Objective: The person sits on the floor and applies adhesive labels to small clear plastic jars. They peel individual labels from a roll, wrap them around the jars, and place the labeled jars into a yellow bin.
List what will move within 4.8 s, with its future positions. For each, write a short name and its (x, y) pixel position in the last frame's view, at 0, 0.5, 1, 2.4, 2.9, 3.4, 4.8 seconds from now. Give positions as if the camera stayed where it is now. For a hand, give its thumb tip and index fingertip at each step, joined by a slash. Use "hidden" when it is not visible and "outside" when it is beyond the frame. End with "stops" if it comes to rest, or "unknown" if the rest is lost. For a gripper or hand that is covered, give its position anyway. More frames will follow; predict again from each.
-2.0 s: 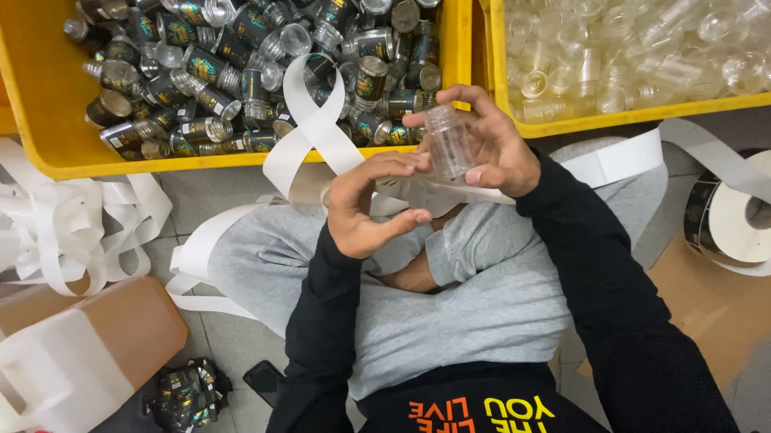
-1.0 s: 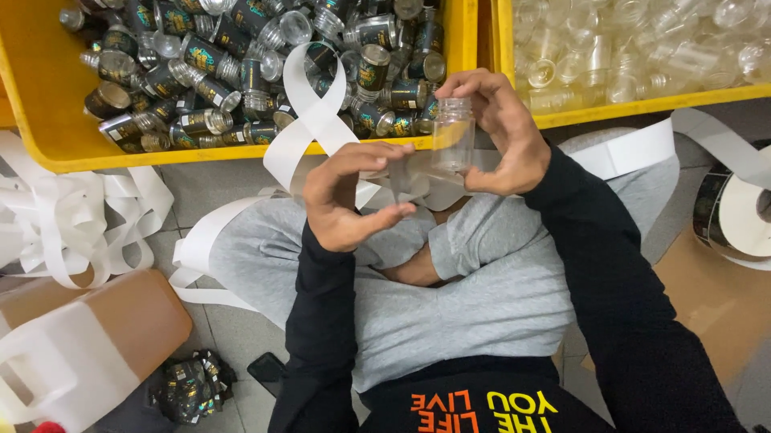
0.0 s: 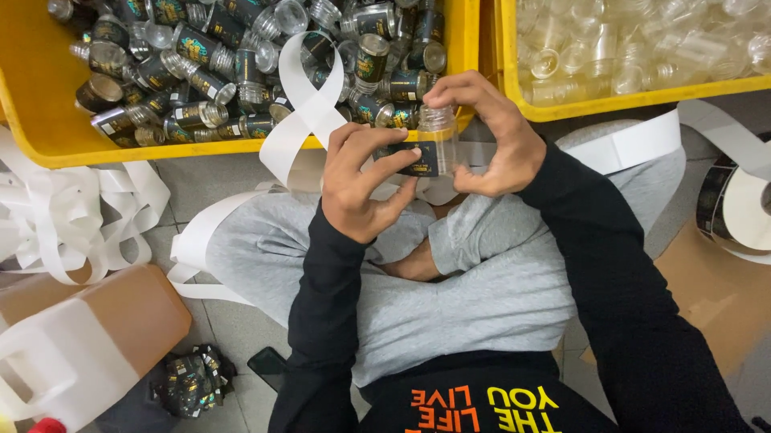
small clear plastic jar: (437, 141) (438, 142) (436, 143) (435, 146) (433, 149) (429, 156) (448, 143)
black printed label: (410, 159) (410, 159) (410, 159) (411, 164) (403, 174) (401, 186) (407, 174)
left hand: (414, 180)/(416, 155) (413, 181)/(417, 154) (411, 181)/(416, 155) (411, 183)/(418, 157) (415, 193)/(414, 177) (418, 198)/(416, 186) (411, 198)/(405, 187)
right hand: (457, 167)/(435, 104) (456, 167)/(435, 105) (455, 168)/(433, 106) (455, 172)/(434, 108) (449, 173)/(427, 110) (442, 175)/(421, 114) (460, 168)/(448, 98)

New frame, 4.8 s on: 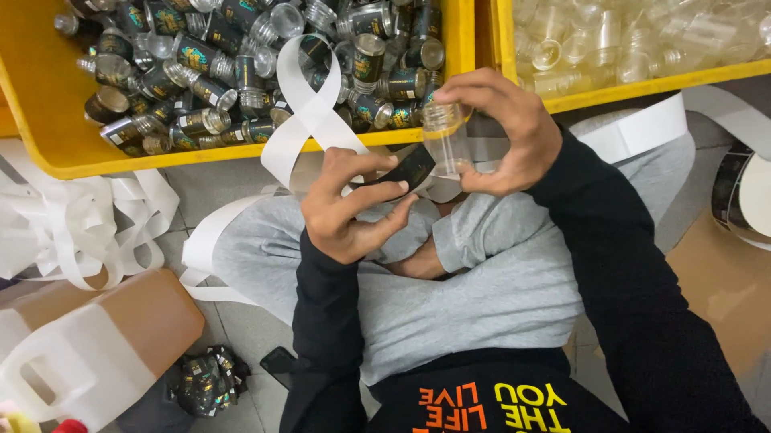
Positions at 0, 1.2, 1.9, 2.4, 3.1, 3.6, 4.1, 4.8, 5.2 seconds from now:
small clear plastic jar: (447, 140) (440, 156) (440, 155) (441, 156) (425, 179) (421, 175) (412, 174) (412, 172) (418, 176)
black printed label: (405, 172) (410, 187) (410, 182) (410, 181) (420, 194) (415, 189) (409, 189) (412, 186) (421, 191)
left hand: (410, 196)/(403, 186) (431, 210)/(414, 188) (429, 204)/(416, 182) (427, 202)/(416, 182) (451, 230)/(410, 144) (440, 202)/(413, 139) (446, 206)/(413, 127) (446, 204)/(412, 124) (425, 183)/(409, 126)
right hand: (461, 164)/(443, 94) (453, 180)/(433, 112) (453, 178)/(433, 113) (455, 178)/(433, 113) (446, 197)/(426, 137) (438, 200)/(421, 141) (425, 200)/(415, 139) (428, 208)/(419, 133) (429, 208)/(419, 135)

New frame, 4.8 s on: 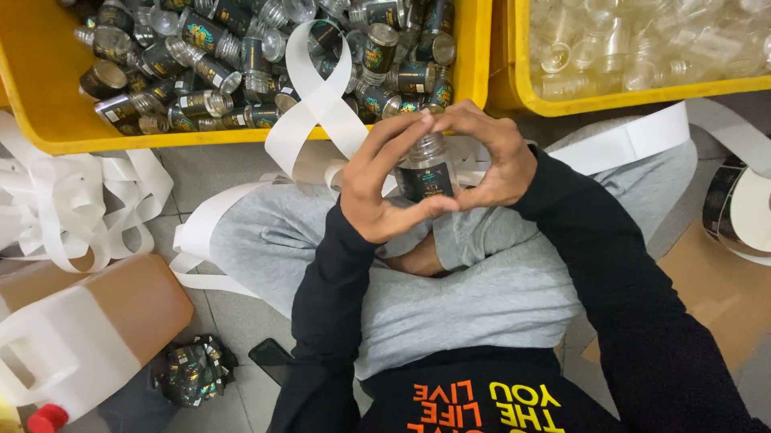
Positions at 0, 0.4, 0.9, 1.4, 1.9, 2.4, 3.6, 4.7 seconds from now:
small clear plastic jar: (425, 167) (430, 171) (424, 169) (421, 164) (411, 159) (411, 158) (405, 167) (413, 166)
black printed label: (424, 182) (433, 187) (425, 183) (424, 178) (417, 173) (419, 171) (407, 181) (419, 175)
left hand: (459, 201)/(431, 118) (440, 179)/(428, 120) (460, 214)/(431, 123) (438, 174)/(420, 115) (420, 161)/(411, 113) (435, 172)/(411, 110) (442, 204)/(417, 117) (448, 202)/(416, 113)
right hand: (437, 205)/(432, 127) (437, 205)/(432, 130) (436, 214)/(422, 126) (429, 197)/(426, 119) (427, 177)/(425, 128) (426, 167)/(420, 124) (429, 204)/(421, 125) (425, 207)/(413, 130)

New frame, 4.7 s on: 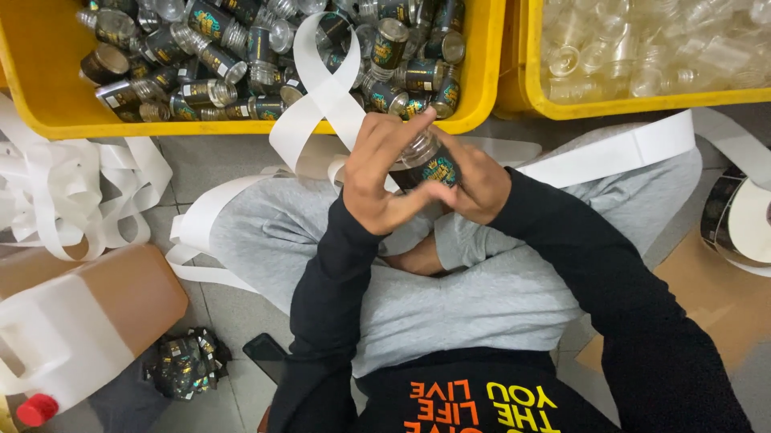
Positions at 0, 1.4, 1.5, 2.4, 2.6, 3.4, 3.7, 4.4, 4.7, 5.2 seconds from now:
small clear plastic jar: (425, 162) (441, 165) (443, 167) (439, 171) (439, 167) (401, 156) (230, 16) hidden hidden hidden
black printed label: (431, 172) (451, 170) (452, 172) (448, 173) (449, 169) (411, 158) hidden hidden hidden hidden
white label backing strip: (530, 173) (530, 173) (530, 173) (530, 173) (530, 173) (530, 173) (530, 173) (459, 176) (452, 178) (462, 210)
roll of black labels: (743, 218) (743, 218) (743, 218) (743, 218) (743, 218) (743, 218) (743, 218) (743, 218) (743, 218) outside
left hand: (461, 200)/(434, 108) (443, 198)/(441, 127) (441, 199)/(441, 130) (437, 190)/(436, 138) (426, 182)/(431, 135) (388, 151)/(386, 126) (285, 96)/(262, 50) (461, 194)/(462, 152) (427, 174)/(442, 168) (406, 212)/(409, 196)
right hand: (434, 204)/(424, 127) (458, 195)/(430, 200) (458, 190)/(430, 199) (451, 188)/(439, 204) (461, 173)/(438, 200) (497, 112)/(457, 164) (467, 121)/(451, 157) (543, 84)/(507, 133) (547, 82)/(517, 127) (524, 196)/(519, 171)

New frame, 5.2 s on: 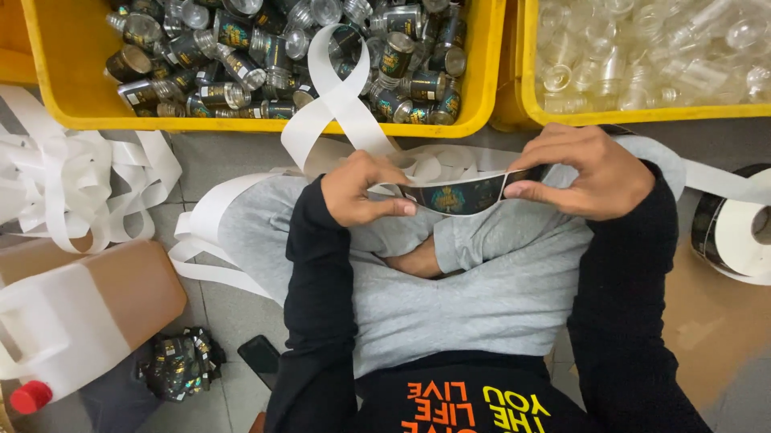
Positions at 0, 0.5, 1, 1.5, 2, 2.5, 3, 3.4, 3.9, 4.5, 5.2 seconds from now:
small clear plastic jar: hidden hidden hidden hidden hidden hidden hidden hidden hidden (650, 35) (465, 114)
black printed label: (452, 196) (441, 150) (455, 140) (441, 141) (339, 147) (329, 133) (453, 164) (462, 170) (393, 149) (398, 155) (451, 163)
white label backing strip: (464, 202) (469, 157) (482, 157) (470, 157) (439, 152) (463, 161) (454, 181) stops
roll of black labels: (740, 223) (756, 211) stops
left hand: (408, 211)/(411, 197) (453, 174)/(446, 155) (470, 173)/(471, 160) (445, 159)/(455, 159) (285, 142)/(298, 151) (279, 157)/(283, 166) (424, 153)/(430, 166) (466, 194)/(460, 136) (405, 178)/(386, 113) (410, 187)/(381, 113) (461, 186)/(444, 125)
right hand: (518, 200)/(514, 177) (473, 161)/(478, 157) (474, 168)/(480, 166) (477, 166)/(475, 164) (479, 162)/(473, 137) (472, 163)/(486, 105) (452, 170)/(461, 138) (444, 195)/(453, 148) (571, 42)/(594, 7) (614, 31)/(634, 8) (507, 113)/(491, 102)

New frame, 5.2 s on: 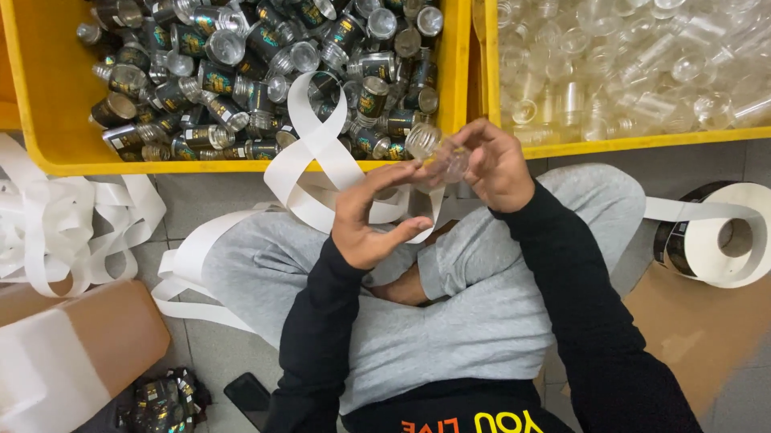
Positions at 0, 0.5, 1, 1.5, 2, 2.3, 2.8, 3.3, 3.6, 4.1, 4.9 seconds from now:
small clear plastic jar: (436, 152) (442, 176) (447, 165) (444, 176) (441, 178) (441, 179) (440, 181) (439, 186) (441, 193) stops
black printed label: (422, 202) (407, 205) (403, 202) (415, 191) (417, 192) (416, 193) (417, 194) (423, 200) (427, 209) (430, 214) (426, 207)
left hand: (433, 223)/(413, 168) (420, 231)/(403, 173) (420, 215)/(410, 181) (417, 200)/(418, 171) (416, 200)/(419, 173) (415, 201)/(420, 174) (416, 200)/(421, 175) (421, 208)/(421, 177) (422, 234)/(412, 168) (420, 215)/(415, 179) (423, 207)/(408, 162)
right hand: (474, 150)/(460, 139) (449, 223)/(444, 136) (449, 209)/(447, 124) (438, 209)/(438, 134) (436, 211)/(438, 137) (437, 211)/(438, 139) (436, 211)/(436, 142) (436, 220)/(437, 150) (451, 229)/(441, 153) (450, 245)/(438, 165) (442, 222)/(435, 161)

